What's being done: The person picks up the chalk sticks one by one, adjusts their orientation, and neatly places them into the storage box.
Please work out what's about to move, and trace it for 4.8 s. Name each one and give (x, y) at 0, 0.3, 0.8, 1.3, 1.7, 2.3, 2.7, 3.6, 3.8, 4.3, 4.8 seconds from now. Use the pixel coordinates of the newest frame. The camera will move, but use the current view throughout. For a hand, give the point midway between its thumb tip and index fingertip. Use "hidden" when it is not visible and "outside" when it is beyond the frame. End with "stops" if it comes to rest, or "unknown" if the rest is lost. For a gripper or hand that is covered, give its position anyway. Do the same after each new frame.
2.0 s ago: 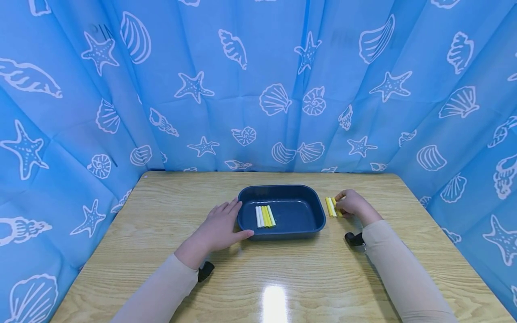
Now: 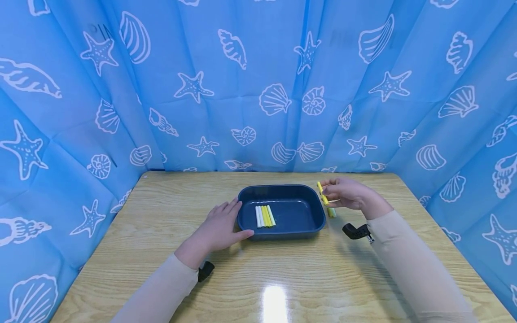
yellow chalk stick: (322, 193) (310, 193) (292, 196) (283, 204) (279, 209) (274, 215) stops
right hand: (320, 190) (307, 191) (289, 194) (279, 203) (276, 208) (272, 214) (274, 208) (284, 202) (291, 202) (310, 202) (319, 203)

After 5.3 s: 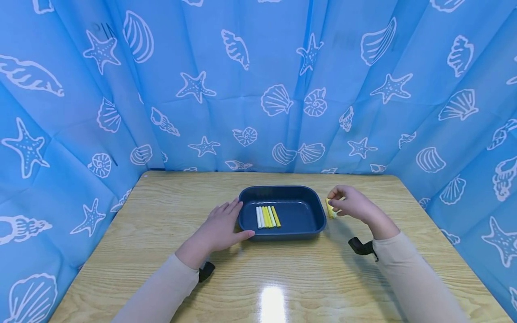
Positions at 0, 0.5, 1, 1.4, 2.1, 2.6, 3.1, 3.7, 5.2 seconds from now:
pale yellow chalk stick: (334, 212) (334, 212) (333, 208) (333, 208) (335, 208) (340, 210) (343, 204) (338, 195) (297, 194)
right hand: (327, 201) (330, 200) (331, 202) (331, 204) (333, 206) (334, 207) (339, 201) (335, 190) (294, 192)

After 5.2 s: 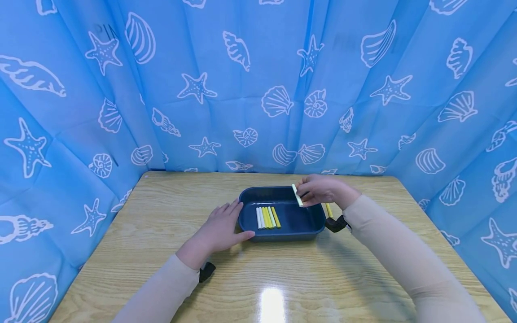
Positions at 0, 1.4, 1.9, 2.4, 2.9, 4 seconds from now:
pale yellow chalk stick: (297, 195) (282, 213) stops
right hand: (294, 192) (277, 211) (277, 214) (281, 207) (290, 201) (319, 197)

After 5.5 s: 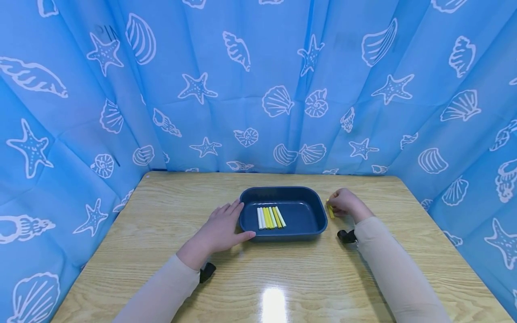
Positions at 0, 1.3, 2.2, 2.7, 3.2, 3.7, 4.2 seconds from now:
yellow chalk stick: (330, 209) (332, 208) (330, 198) (320, 194) (307, 194) (296, 198) (289, 205)
right hand: (328, 206) (328, 204) (325, 194) (315, 190) (302, 189) (291, 194) (284, 202)

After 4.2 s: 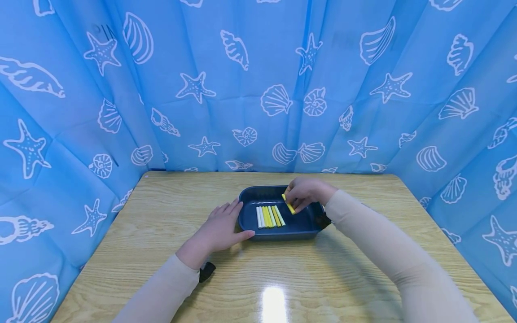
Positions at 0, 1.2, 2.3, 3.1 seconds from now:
yellow chalk stick: (288, 204) (285, 215) (284, 216) hidden
right hand: (283, 201) (280, 210) (281, 211) unknown

